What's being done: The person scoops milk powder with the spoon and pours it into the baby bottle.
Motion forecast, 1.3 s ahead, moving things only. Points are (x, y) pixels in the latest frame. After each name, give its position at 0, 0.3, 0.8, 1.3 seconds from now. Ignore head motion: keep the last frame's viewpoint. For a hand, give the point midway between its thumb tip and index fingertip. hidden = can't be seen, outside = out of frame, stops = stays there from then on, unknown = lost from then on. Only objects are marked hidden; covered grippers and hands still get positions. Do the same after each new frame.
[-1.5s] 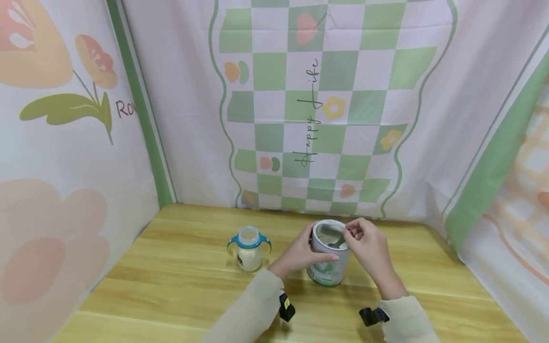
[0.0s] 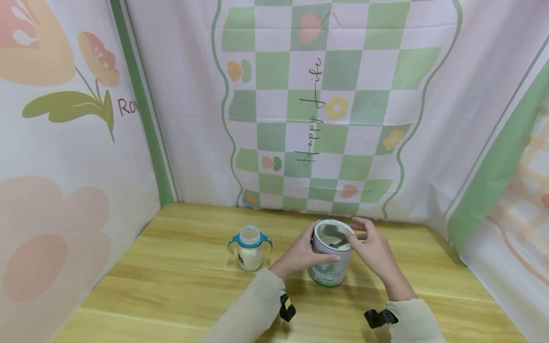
left hand: (342, 236) (340, 235) (337, 234) (330, 228)

